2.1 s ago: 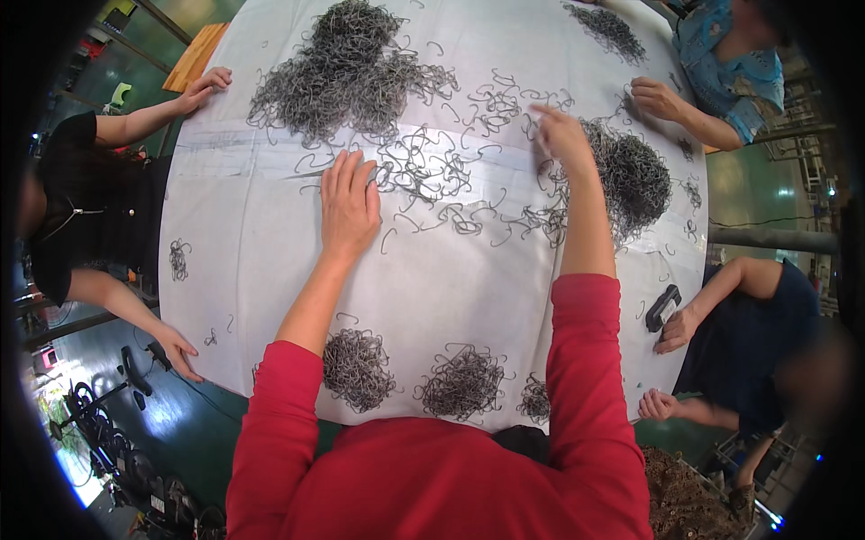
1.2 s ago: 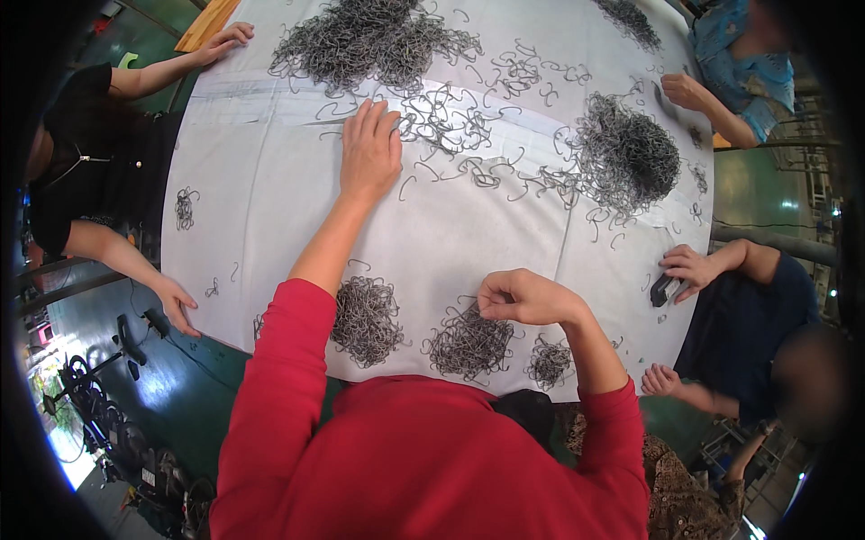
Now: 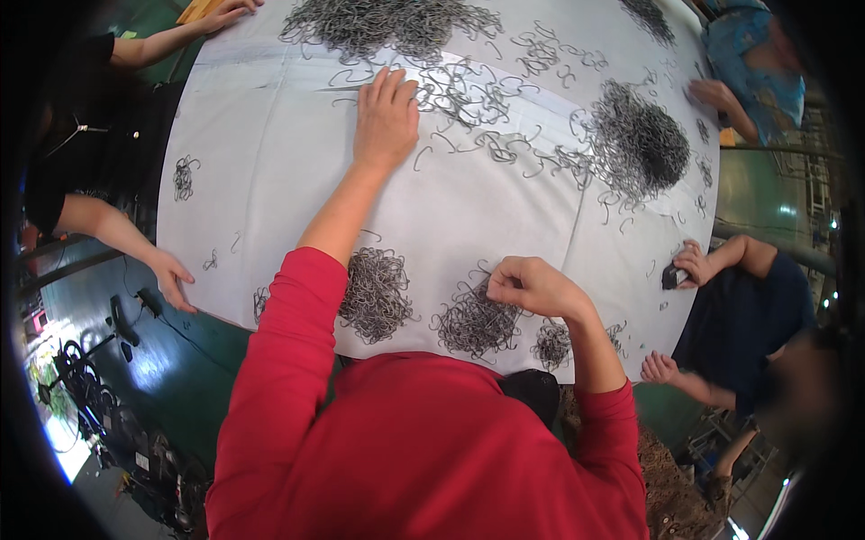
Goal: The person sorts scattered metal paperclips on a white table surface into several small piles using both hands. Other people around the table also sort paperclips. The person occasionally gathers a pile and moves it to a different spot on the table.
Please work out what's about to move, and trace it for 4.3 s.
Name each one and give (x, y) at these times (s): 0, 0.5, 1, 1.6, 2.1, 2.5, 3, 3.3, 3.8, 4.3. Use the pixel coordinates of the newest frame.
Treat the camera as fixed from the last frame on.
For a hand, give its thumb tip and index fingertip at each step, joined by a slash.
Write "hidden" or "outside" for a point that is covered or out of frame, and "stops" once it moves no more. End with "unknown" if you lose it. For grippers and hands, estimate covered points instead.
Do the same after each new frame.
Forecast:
metal wire clip: hidden hidden hidden hidden hidden hidden hidden (525, 125) (575, 209) (575, 347)
left hand: (415, 102)/(414, 83) (409, 103)/(409, 84) (409, 101)/(410, 83) (408, 101)/(409, 83) (410, 100)/(410, 81) (412, 103)/(419, 85) (417, 110)/(430, 92) (417, 109)/(428, 92) (413, 105)/(425, 89) (413, 99)/(425, 84)
right hand: (497, 283)/(496, 277) (535, 185)/(552, 158) (552, 198)/(577, 175) (540, 162)/(565, 137) (565, 203)/(581, 177) (547, 156)/(541, 135) (555, 144)/(548, 136) (529, 124)/(532, 122) (578, 208)/(580, 215) (577, 348)/(578, 348)

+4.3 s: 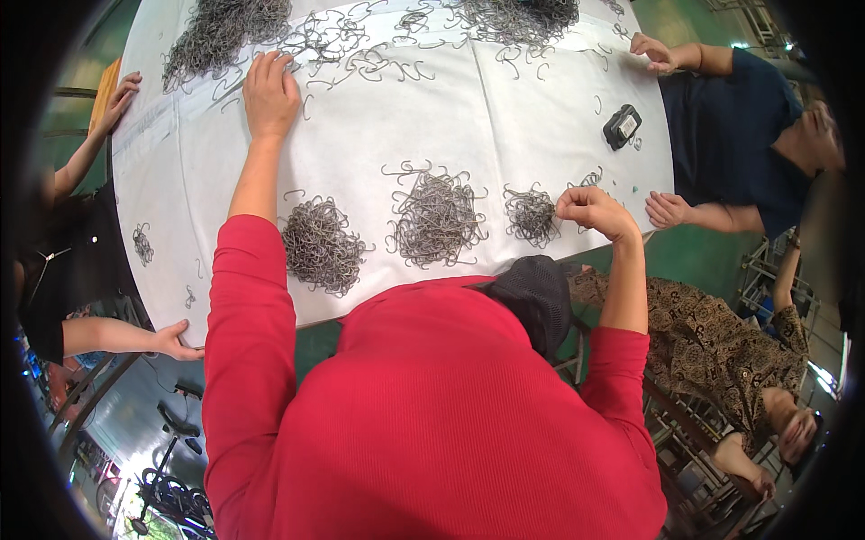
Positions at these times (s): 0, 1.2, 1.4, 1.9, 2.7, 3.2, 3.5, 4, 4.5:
left hand: (284, 72)/(288, 55) (285, 72)/(284, 55) (285, 72)/(283, 56) (286, 72)/(285, 56) (377, 268)/(310, 240) (374, 239)/(307, 215) (336, 237)/(286, 214) (306, 110)/(285, 77) (310, 96)/(308, 68)
right hand: (559, 213)/(561, 214) (463, 191)/(436, 180) (464, 202)/(436, 186) (454, 187)/(435, 179) (333, 215)/(308, 209) (333, 192)/(316, 166) (375, 102)/(366, 76) (365, 57)/(361, 28) (374, 67)/(365, 48)

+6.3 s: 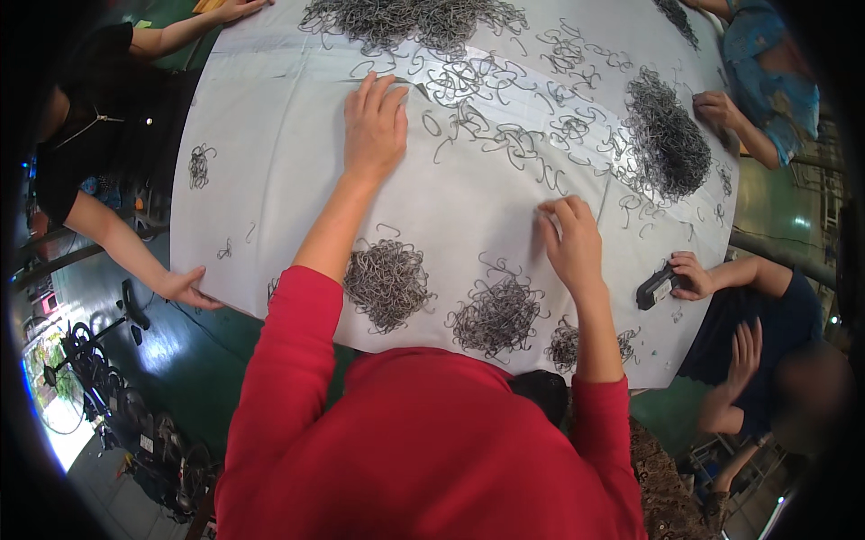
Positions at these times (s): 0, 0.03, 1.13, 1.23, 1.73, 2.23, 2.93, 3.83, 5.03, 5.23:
loose cluster of metal clips: (568, 53) (568, 53) (579, 50) (532, 30) (510, 25) (510, 25) (510, 25) (510, 25) hidden hidden
right hand: (542, 223)/(544, 213) (539, 215)/(542, 204) (544, 37)/(569, 26) (515, 41)/(533, 24) (514, 76)/(538, 53) (579, 169)/(611, 152) (581, 160)/(597, 144) (622, 142)/(625, 141) (662, 204)/(650, 193) (625, 181)/(613, 168)

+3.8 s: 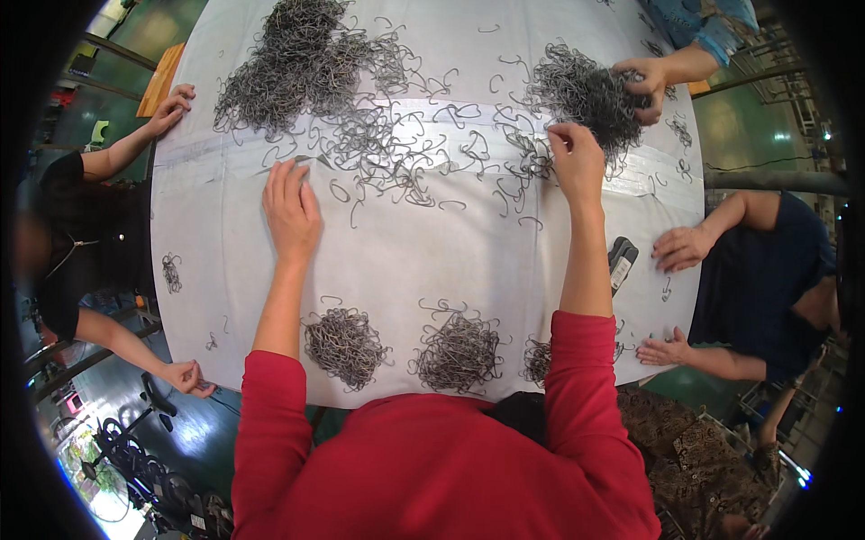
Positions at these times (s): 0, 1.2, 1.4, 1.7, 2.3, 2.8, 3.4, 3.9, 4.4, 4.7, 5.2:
right hand: (544, 136)/(548, 133) (601, 189)/(585, 182) (554, 178)/(540, 168) (490, 180)/(484, 164) (545, 200)/(546, 177) (531, 196)/(512, 190) (557, 245)/(538, 234) (459, 334)/(455, 319) (504, 239)/(517, 206) (478, 202)/(500, 165) (463, 176)/(476, 142)

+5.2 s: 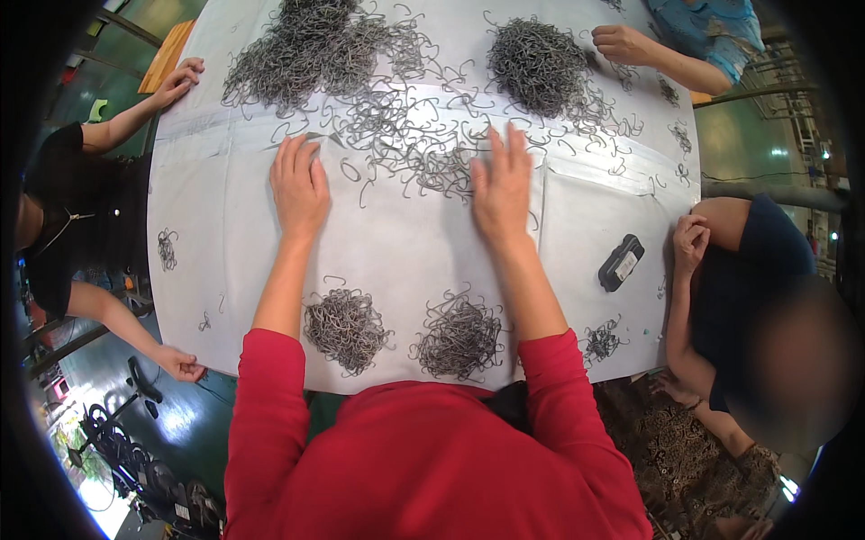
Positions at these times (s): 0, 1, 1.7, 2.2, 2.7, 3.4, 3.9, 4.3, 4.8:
right hand: (474, 165)/(490, 133) (528, 158)/(527, 163) (461, 227)/(460, 235) (473, 148)/(463, 147) (417, 166)/(415, 162) (470, 142)/(468, 141) (380, 116)/(379, 107) (426, 128)/(468, 104) (492, 45)/(540, 17)

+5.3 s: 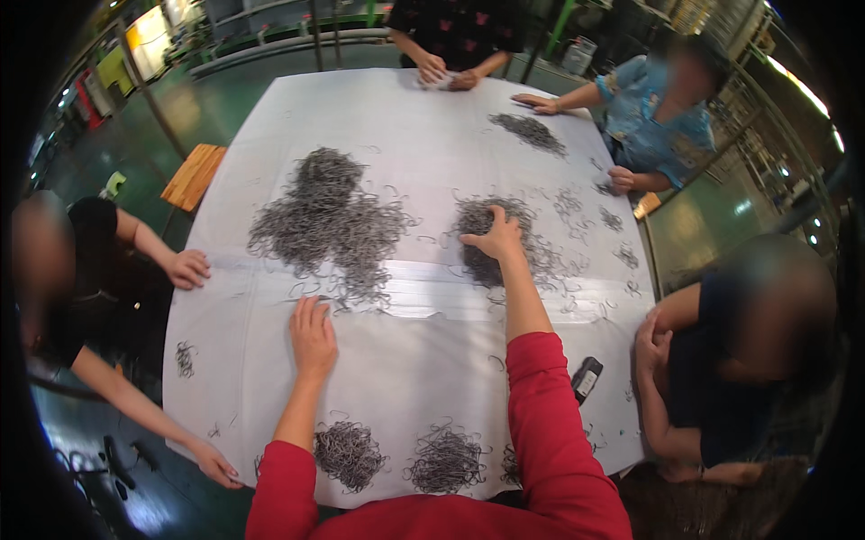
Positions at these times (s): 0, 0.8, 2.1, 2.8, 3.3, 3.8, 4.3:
large rounded pile of metal clips: (489, 236) (487, 243) (538, 226) stops
right hand: (464, 245)/(493, 209) (498, 227)/(506, 198) (510, 229)/(509, 211) (441, 290)/(444, 285) (456, 293)/(458, 296) (482, 307)/(479, 306) (455, 304)/(450, 285)

